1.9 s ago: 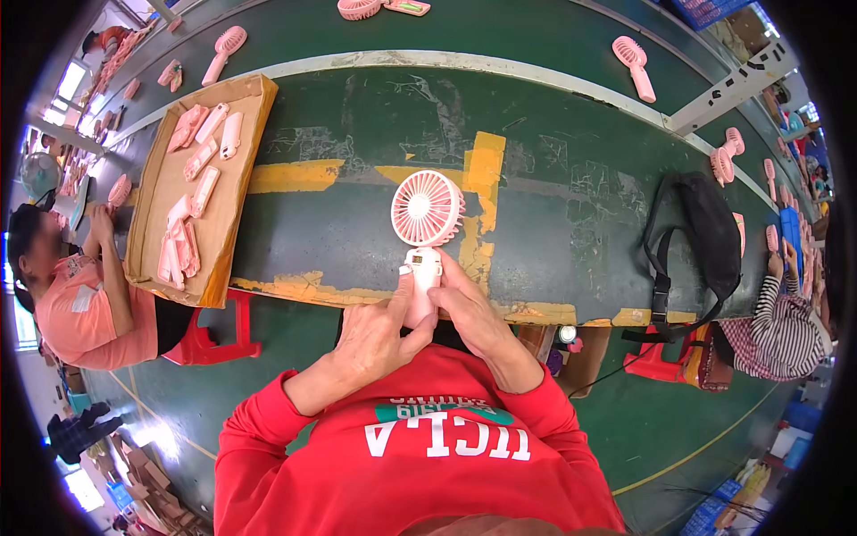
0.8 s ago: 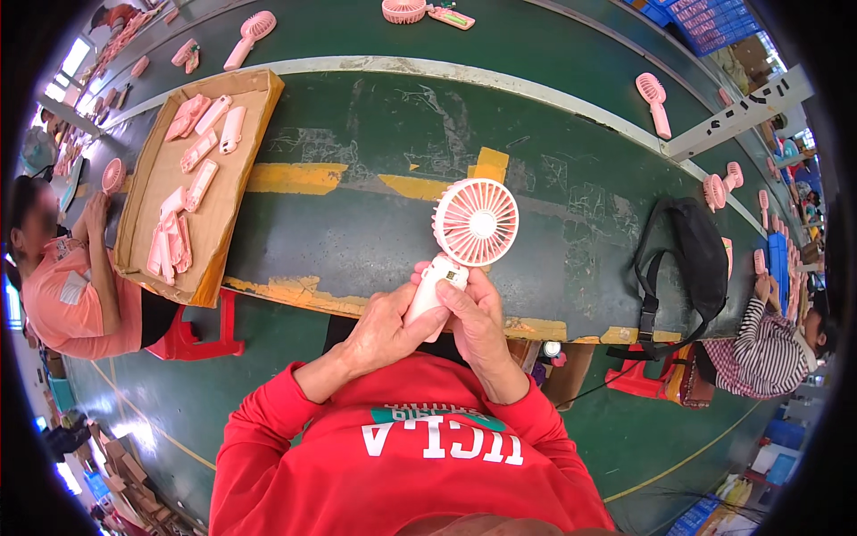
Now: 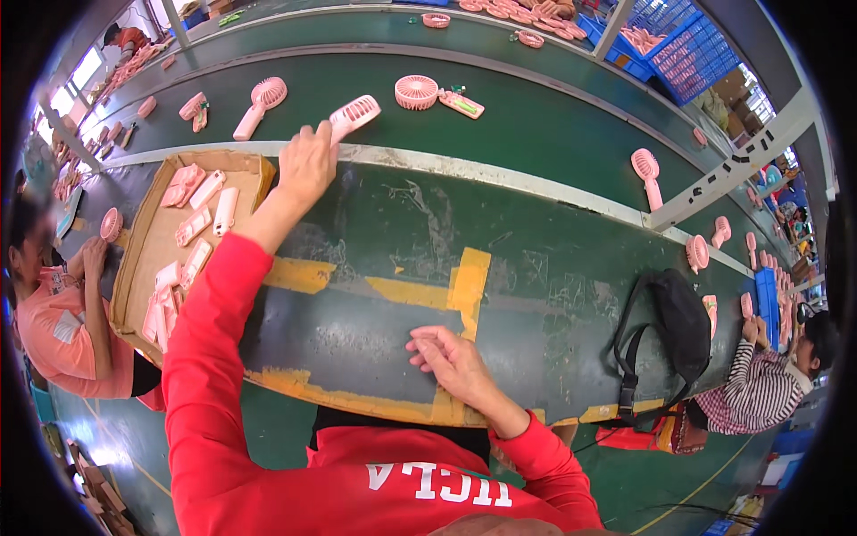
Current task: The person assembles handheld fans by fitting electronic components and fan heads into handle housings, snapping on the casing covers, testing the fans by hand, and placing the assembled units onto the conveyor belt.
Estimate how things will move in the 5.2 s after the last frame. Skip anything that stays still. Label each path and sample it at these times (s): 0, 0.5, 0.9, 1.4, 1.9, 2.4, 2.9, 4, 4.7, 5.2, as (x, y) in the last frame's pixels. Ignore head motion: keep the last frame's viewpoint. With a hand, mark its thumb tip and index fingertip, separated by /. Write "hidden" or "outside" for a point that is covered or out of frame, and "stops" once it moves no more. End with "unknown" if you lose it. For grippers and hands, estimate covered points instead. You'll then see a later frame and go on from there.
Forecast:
pink handheld fan: (345, 121) (403, 95) stops
pink handheld fan: (431, 95) (446, 96) (465, 96) (421, 177) (398, 339) (389, 392) (405, 384) (419, 354) stops
left hand: (333, 145)/(326, 125) (443, 93)/(405, 98) (463, 98)/(445, 102) (408, 133)/(420, 132) (379, 297)/(394, 278) (350, 364)/(373, 333) (397, 353)/(392, 327) (409, 388)/(410, 380) (400, 379)/(400, 375) (402, 379)/(401, 376)
right hand: (421, 343)/(414, 335) (417, 357)/(410, 347) (417, 351)/(409, 341) (482, 316)/(494, 285) (400, 434)/(394, 416) (439, 382)/(419, 388) (410, 410)/(402, 403) (425, 361)/(413, 367) (448, 361)/(416, 365) (440, 365)/(415, 368)

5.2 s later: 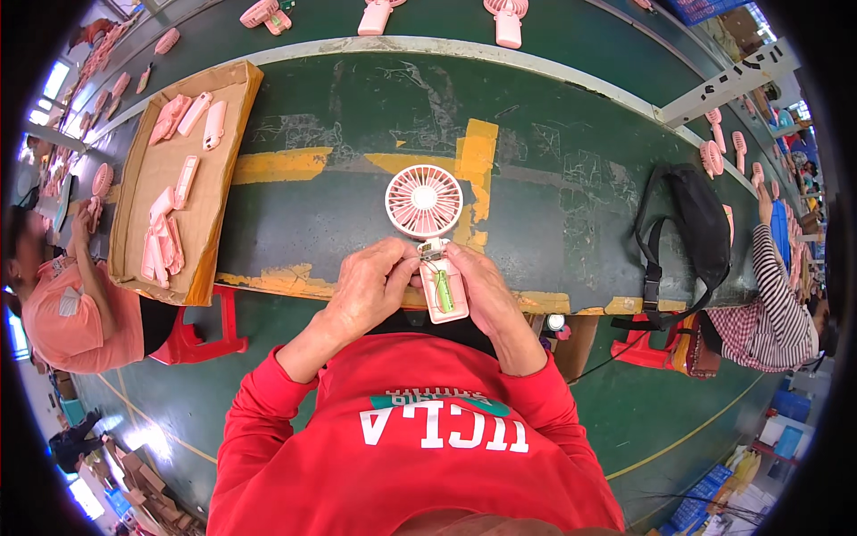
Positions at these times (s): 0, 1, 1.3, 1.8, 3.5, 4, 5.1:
left hand: (412, 262)/(410, 259) (409, 262)/(411, 259) (413, 261)/(420, 251) (412, 264)/(421, 250) (416, 286)/(428, 266) (424, 278)/(428, 236) (409, 289)/(426, 270)
right hand: (453, 244)/(426, 252) (448, 248)/(427, 251) (449, 248)/(428, 250) (448, 249)/(427, 251) (430, 271)/(424, 252) (440, 245)/(421, 249) (446, 237)/(431, 236)

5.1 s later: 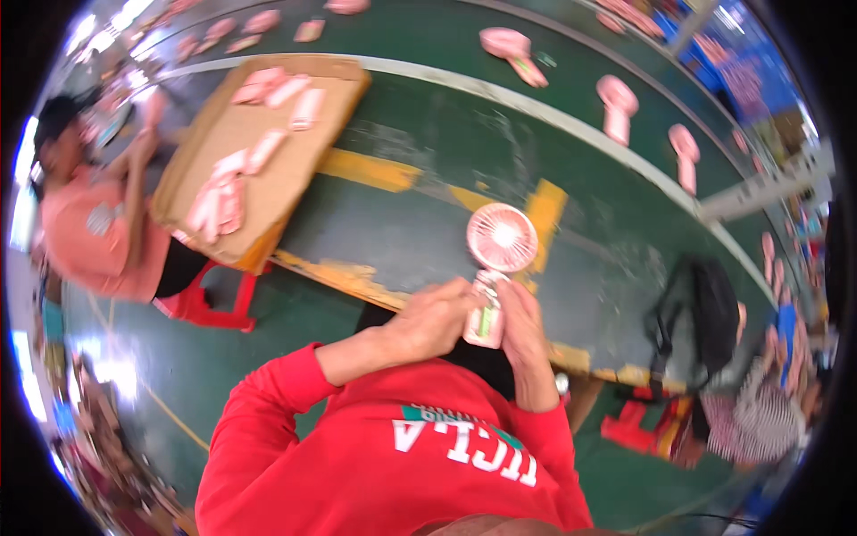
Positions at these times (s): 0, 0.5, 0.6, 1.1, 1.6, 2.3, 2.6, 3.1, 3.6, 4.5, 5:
pink handheld fan: (497, 264) (503, 271) (501, 271) (502, 270) (506, 271) (514, 268) (518, 270) (513, 268) (505, 269) (512, 271) (529, 285)
pink handle cover: (265, 150) (273, 150) (275, 147) (388, 211) (425, 252) (480, 302) (490, 308) (487, 309) (485, 311) (488, 311) (497, 322)
left hand: (459, 318)/(479, 304) (269, 161)/(269, 155) (265, 159)/(265, 156) (382, 218)/(388, 212) (401, 274)/(409, 237) (467, 330)/(452, 286) (475, 334)/(463, 284) (477, 338)/(468, 284) (476, 343)/(463, 290) (482, 336)/(467, 303) (494, 342)/(480, 329)
right hand: (501, 280)/(487, 276) (509, 282)/(491, 279) (506, 282)/(488, 279) (504, 284)/(485, 279) (502, 283)/(482, 279) (503, 298)/(487, 277) (497, 308)/(481, 279) (492, 314)/(478, 278) (487, 321)/(480, 278) (499, 303)/(489, 281) (507, 314)/(501, 284)

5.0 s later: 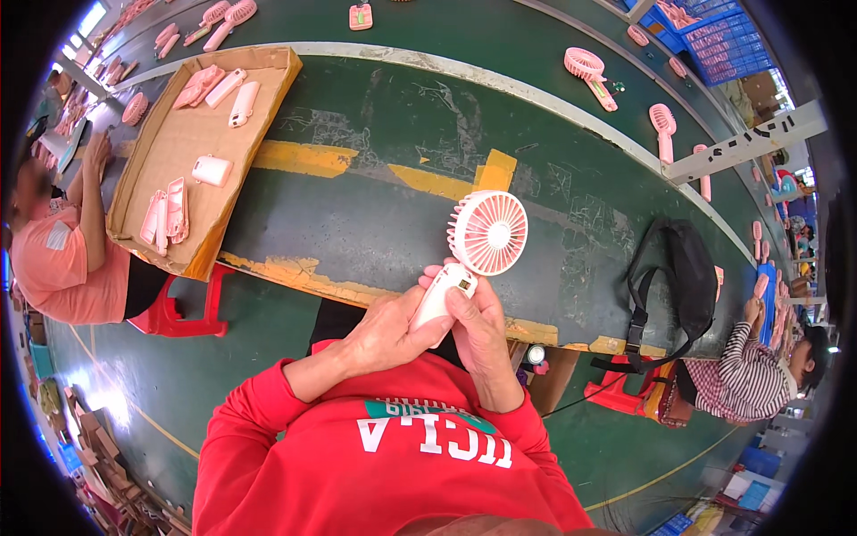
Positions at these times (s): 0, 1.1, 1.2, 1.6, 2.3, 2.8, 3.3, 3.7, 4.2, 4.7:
pink handheld fan: (473, 259) (463, 236) (458, 232) (453, 227) (354, 1) outside stops
pink handheld fan: (362, 16) (362, 16) (362, 16) (362, 16) (362, 16) outside (493, 5) (434, 179) (427, 227) (407, 258)
pink handle cover: (442, 301) (442, 281) (439, 280) (435, 274) (340, 14) (384, 14) stops
left hand: (445, 322)/(431, 309) (443, 299)/(429, 305) (441, 297)/(428, 304) (439, 299)/(431, 299) (340, 42)/(329, 33) (451, 41)/(432, 22) (446, 67)/(445, 70) (416, 274)/(418, 247) (426, 197)/(406, 166) (383, 214)/(397, 188)
right hand: (455, 291)/(448, 260) (447, 266)/(440, 246) (444, 264)/(437, 244) (441, 260)/(433, 240) (437, 210)/(428, 206) (433, 222)/(425, 213) (442, 208)/(432, 203) (451, 234)/(429, 231) (444, 276)/(428, 280) (438, 286)/(427, 293)

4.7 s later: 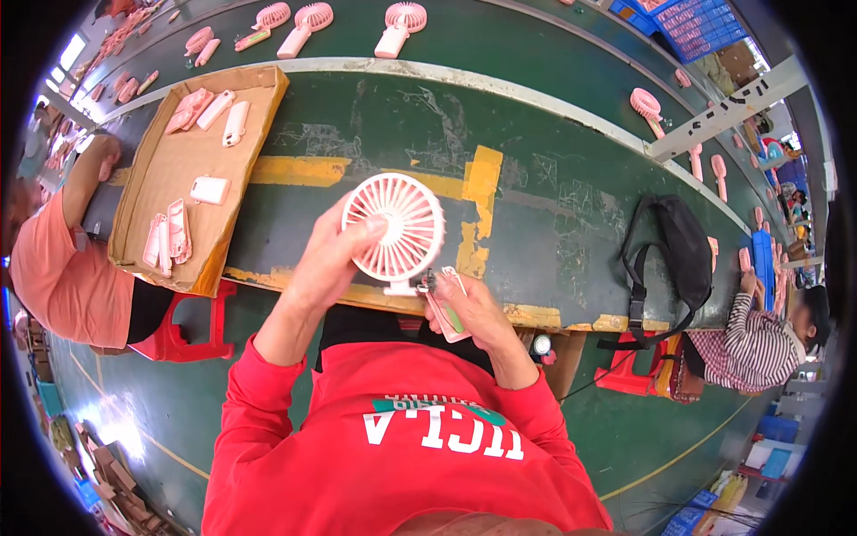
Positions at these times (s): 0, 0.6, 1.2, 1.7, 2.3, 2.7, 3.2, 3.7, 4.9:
pink handheld fan: (406, 251) (421, 264) (429, 252) (436, 248) stops
left hand: (380, 213)/(390, 189) (412, 240)/(401, 215) (431, 286)/(432, 272) (410, 278)/(407, 277) unknown
right hand: (437, 281)/(427, 290) (416, 306)/(413, 297) (435, 281)/(426, 284) (453, 261)/(427, 272) (452, 267)/(431, 271) (449, 270)/(429, 274) (433, 289)/(423, 276) (432, 289)/(424, 274) (443, 271)/(429, 267)

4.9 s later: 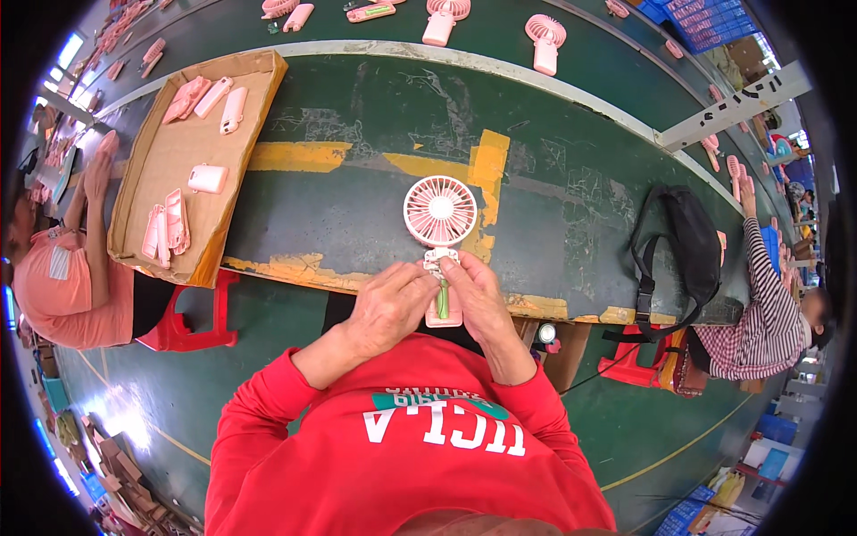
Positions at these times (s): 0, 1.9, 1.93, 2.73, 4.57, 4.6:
pink handheld fan: (441, 241) (453, 212) (453, 212) (449, 206) (438, 212) (437, 212)
pink handle cover: (206, 178) (221, 185) (220, 184) (317, 181) (440, 253) (439, 253)
left hand: (426, 290)/(436, 281) (226, 189)/(233, 166) (226, 189)/(232, 166) (300, 189)/(301, 182) (438, 279)/(412, 236) (438, 280)/(412, 237)
right hand: (448, 259)/(433, 255) (459, 220)/(445, 218) (458, 221)/(444, 220) (451, 222)/(436, 216) (446, 256)/(427, 226) (445, 257)/(427, 226)

